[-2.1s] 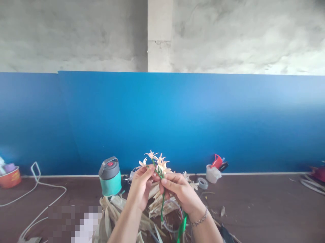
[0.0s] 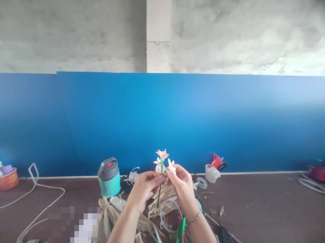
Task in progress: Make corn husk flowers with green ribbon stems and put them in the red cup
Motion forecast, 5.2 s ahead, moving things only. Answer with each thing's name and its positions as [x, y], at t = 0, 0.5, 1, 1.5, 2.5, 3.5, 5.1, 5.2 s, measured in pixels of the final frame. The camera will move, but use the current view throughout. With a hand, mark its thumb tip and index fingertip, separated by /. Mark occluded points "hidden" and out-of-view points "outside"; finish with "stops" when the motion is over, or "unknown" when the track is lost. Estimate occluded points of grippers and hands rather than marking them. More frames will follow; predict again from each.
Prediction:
corn husk flower sprig with green stem: [162, 165] [160, 164] [158, 162] [163, 165] [164, 163] [152, 161] [140, 155] [146, 151]
corn husk flower sprig with green stem: [195, 186] hidden hidden hidden hidden hidden [171, 158] [168, 160]
left hand: [166, 175]/[164, 182] [167, 175]/[164, 181] [165, 172]/[164, 177] [169, 180]/[169, 184] [170, 177]/[170, 181] [164, 171]/[163, 174] [148, 160]/[148, 162] [149, 158]/[149, 159]
right hand: [167, 168]/[168, 175] [166, 169]/[168, 176] [167, 172]/[167, 170] [171, 169]/[170, 169] [171, 166]/[169, 168] [163, 179]/[161, 183] [160, 178]/[157, 179] [158, 181]/[156, 182]

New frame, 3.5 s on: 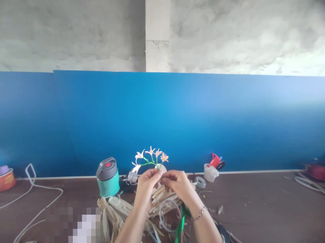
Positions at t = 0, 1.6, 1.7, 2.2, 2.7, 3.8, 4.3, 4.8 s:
corn husk flower sprig with green stem: [151, 161] [138, 155] [144, 151] [143, 157] [143, 162] stops
left hand: [163, 171]/[162, 174] [147, 160]/[147, 162] [148, 158]/[148, 158] [150, 161]/[148, 158] [152, 167]/[150, 163] [158, 173]/[155, 169] [157, 171]/[155, 168] unknown
right hand: [162, 179]/[160, 183] [159, 177]/[156, 178] [157, 180]/[155, 181] [160, 179]/[156, 179] [163, 178]/[156, 175] [166, 183]/[160, 179] [167, 183]/[161, 177] [166, 178]/[161, 166]

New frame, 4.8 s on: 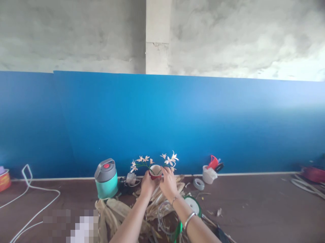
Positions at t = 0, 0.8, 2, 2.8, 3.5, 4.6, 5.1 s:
single corn husk flower: hidden hidden hidden [150, 228] [153, 232] [146, 220] [142, 215]
green ribbon: [177, 231] [177, 231] [177, 231] [177, 231] [177, 231] outside outside
right hand: [165, 179]/[160, 167] [167, 182]/[161, 168] [172, 221]/[168, 226] [163, 235]/[159, 236] [154, 240]/outside [175, 218]/[169, 217] [185, 221]/[178, 220]

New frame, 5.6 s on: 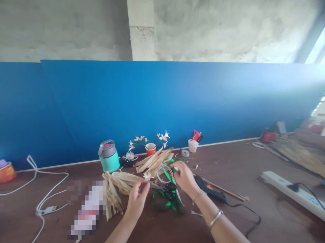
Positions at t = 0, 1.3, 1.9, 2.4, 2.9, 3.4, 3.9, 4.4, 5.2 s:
single corn husk flower: [147, 176] [146, 179] [162, 193] [163, 191] hidden hidden hidden hidden hidden
green ribbon: [170, 189] [177, 203] [202, 165] [206, 170] stops
black scissors: [165, 191] [165, 191] [165, 191] [165, 191] [165, 191] [165, 191] [158, 198] [170, 192] [162, 182]
wide dried corn husk: [111, 197] [111, 197] [111, 197] [111, 197] [111, 197] [111, 197] [111, 197] [111, 198] [150, 179]
left hand: [149, 184]/[150, 184] [146, 184]/[150, 182] [159, 197]/[161, 202] [158, 195]/[160, 197] [147, 188]/[150, 186] [132, 184]/[138, 179] [139, 185]/[143, 178] [107, 183]/[109, 178] [146, 166]/[144, 160]
right hand: [179, 174]/[171, 168] [169, 189]/[168, 190] [179, 168]/[175, 165] [177, 176]/[175, 178] [165, 185]/[161, 186] [164, 188]/[163, 191] [166, 202]/[160, 191] [178, 199]/[168, 185] [154, 181]/[158, 176]

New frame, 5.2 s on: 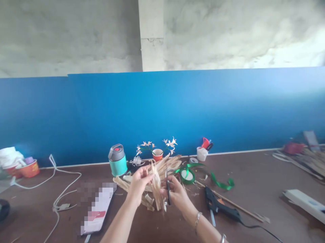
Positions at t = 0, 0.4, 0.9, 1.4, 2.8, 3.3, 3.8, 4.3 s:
black scissors: [168, 189] [176, 185] [174, 186] [171, 187] [161, 202] stops
wide dried corn husk: [157, 186] [160, 186] [155, 184] [157, 184] [139, 181] stops
left hand: [153, 172]/[151, 166] [154, 173]/[151, 169] [144, 176]/[144, 172] [157, 187]/[159, 184] [140, 180]/[140, 184] stops
right hand: [161, 189]/[165, 184] [168, 181]/[173, 180] [166, 184]/[170, 181] [163, 189]/[169, 183] [153, 208]/[155, 208] [152, 207]/[156, 209] [153, 205]/[158, 208] [153, 208]/[157, 210]

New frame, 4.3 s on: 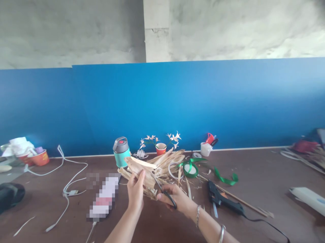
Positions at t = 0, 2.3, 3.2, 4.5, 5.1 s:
black scissors: [164, 192] [165, 195] [165, 197] [165, 200] [166, 200]
right hand: [156, 198]/[160, 200] [157, 202]/[162, 202] [159, 207]/[163, 206] stops

